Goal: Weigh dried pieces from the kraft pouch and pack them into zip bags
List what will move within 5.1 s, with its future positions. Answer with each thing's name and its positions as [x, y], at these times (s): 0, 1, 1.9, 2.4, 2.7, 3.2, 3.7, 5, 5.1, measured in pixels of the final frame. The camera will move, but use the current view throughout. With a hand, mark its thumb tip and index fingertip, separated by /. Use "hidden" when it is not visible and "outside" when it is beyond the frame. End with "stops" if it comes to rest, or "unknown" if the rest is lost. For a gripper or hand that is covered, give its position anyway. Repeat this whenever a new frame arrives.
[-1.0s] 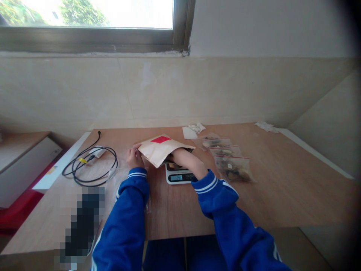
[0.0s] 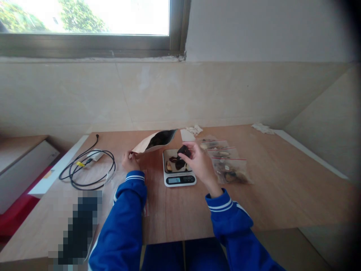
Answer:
kraft paper pouch with red label: [153, 142] [156, 149] [164, 153] [158, 149] [152, 143] [149, 140] [154, 142] [160, 150] [159, 149]
bunch of dark and tan dried pieces: [180, 159] [174, 165] [174, 165] [174, 165] [174, 165] [178, 160] [173, 164] stops
right hand: [180, 154]/[182, 144] [174, 148]/[168, 147] unknown

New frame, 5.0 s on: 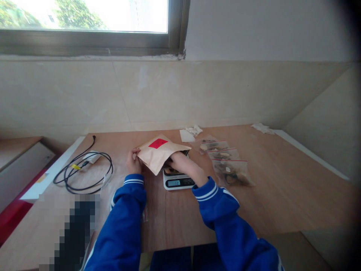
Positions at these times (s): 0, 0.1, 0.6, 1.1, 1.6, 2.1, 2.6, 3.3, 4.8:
kraft paper pouch with red label: [160, 152] [158, 151] [152, 139] [149, 137] [150, 134] [150, 131] stops
clear zip bag with red seal: hidden hidden hidden hidden hidden hidden [132, 196] [146, 182] [156, 169]
bunch of dark and tan dried pieces: [172, 171] [172, 167] [174, 163] [178, 162] stops
left hand: [137, 155]/[140, 151] [137, 156]/[139, 151] [136, 155]/[136, 152] [137, 155]/[135, 152] [141, 155]/[140, 151] [136, 154]/[131, 145] [139, 196]/[134, 199] [148, 188]/[147, 188] [150, 177]/[146, 172]

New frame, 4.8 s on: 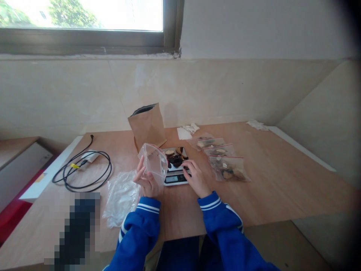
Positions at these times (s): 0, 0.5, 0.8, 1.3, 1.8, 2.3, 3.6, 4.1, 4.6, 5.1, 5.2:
bunch of dark and tan dried pieces: [177, 159] [174, 159] [176, 157] [177, 158] [176, 158] [174, 158] [177, 157] [181, 158] [170, 155] [174, 156] [174, 156]
right hand: [186, 169]/[181, 167] [175, 153]/[169, 149] [169, 169]/[163, 164] [166, 172]/[162, 168] [170, 172]/[164, 170] [173, 162]/[170, 156] [175, 155]/[172, 149] [181, 162]/[184, 158] [165, 156]/[168, 147] [165, 153]/[164, 144] [172, 152]/[170, 145]

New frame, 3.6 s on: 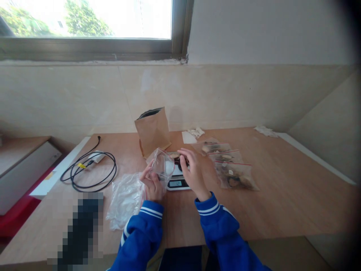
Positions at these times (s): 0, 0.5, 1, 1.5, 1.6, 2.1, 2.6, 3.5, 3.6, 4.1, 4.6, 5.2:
clear zip bag with red seal: [160, 170] [160, 170] [159, 171] [159, 171] [160, 171] [159, 171] [157, 170] [160, 172] [160, 172] [159, 172] [157, 169] [178, 176]
bunch of dark and tan dried pieces: [182, 161] [185, 162] [175, 158] [178, 160] [179, 160] [177, 158] [176, 159] [169, 156] [167, 156] [162, 169] [159, 167] [179, 178]
left hand: [154, 174]/[150, 170] [154, 173]/[150, 168] [155, 173]/[151, 168] [152, 173]/[149, 169] [152, 173]/[149, 169] [152, 172]/[148, 170] [148, 172]/[145, 169] [154, 174]/[151, 170] [152, 173]/[150, 170] [149, 172]/[147, 169] [147, 175]/[144, 170] [156, 173]/[156, 163]
right hand: [180, 159]/[177, 152] [185, 166]/[189, 162] [170, 160]/[173, 151] [170, 156]/[169, 147] [177, 156]/[175, 148] [174, 156]/[174, 150] [174, 160]/[173, 157] [162, 155]/[163, 156] [160, 156]/[161, 155] [166, 149]/[159, 146] [161, 179]/[169, 161] [197, 167]/[189, 169]

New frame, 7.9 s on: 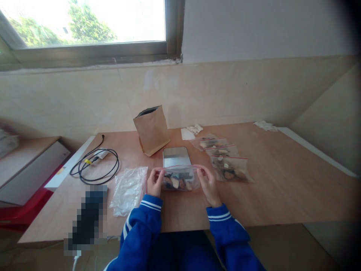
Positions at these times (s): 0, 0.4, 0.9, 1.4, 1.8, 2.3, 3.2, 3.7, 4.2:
clear zip bag with red seal: [180, 178] [180, 181] [181, 180] [182, 181] [182, 181] [182, 181] [181, 183] [177, 184] [175, 184]
left hand: [164, 171]/[164, 172] [166, 173]/[166, 173] [168, 173]/[166, 173] [171, 175]/[170, 174] [169, 175]/[169, 174] [173, 175]/[172, 175] stops
right hand: [199, 170]/[194, 167] [196, 172]/[193, 170] [197, 171]/[195, 171] [195, 172]/[194, 169] [194, 172]/[193, 171] [195, 172]/[194, 168] [195, 173]/[193, 164] [177, 177]/[177, 180] [178, 177]/[178, 176]

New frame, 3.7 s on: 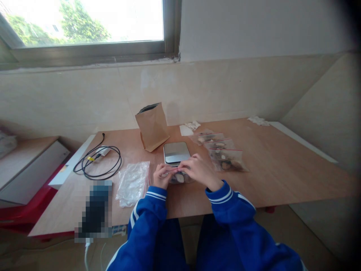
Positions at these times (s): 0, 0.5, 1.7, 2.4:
right hand: [179, 168]/[178, 171] [179, 168]/[179, 168] [187, 165]/[185, 169] [191, 166]/[188, 167]

